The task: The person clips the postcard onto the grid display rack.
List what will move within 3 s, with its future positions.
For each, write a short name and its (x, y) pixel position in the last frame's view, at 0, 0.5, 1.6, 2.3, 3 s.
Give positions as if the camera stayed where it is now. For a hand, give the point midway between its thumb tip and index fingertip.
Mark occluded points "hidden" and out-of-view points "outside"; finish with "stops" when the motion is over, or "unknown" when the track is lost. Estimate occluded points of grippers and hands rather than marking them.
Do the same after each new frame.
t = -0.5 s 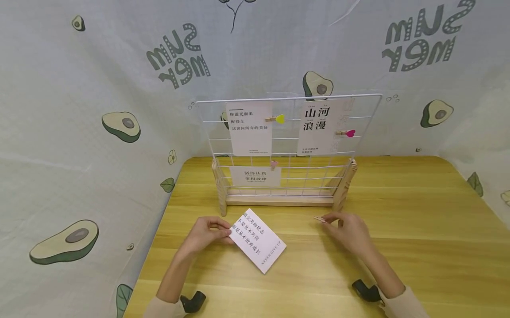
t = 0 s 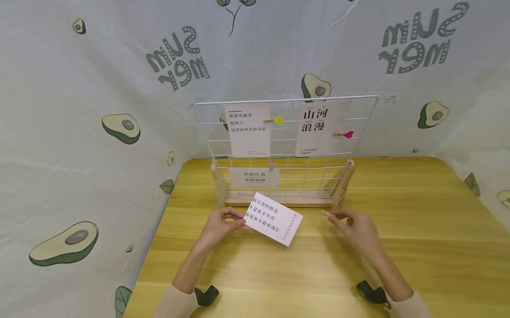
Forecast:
white postcard with Chinese text: (273, 219) (291, 201) (312, 182) stops
small wooden clip: (327, 214) (339, 210) (334, 211) (342, 175) (338, 166)
left hand: (254, 222) (273, 209) (298, 194) stops
right hand: (340, 219) (355, 215) (352, 217) (359, 179) (354, 166)

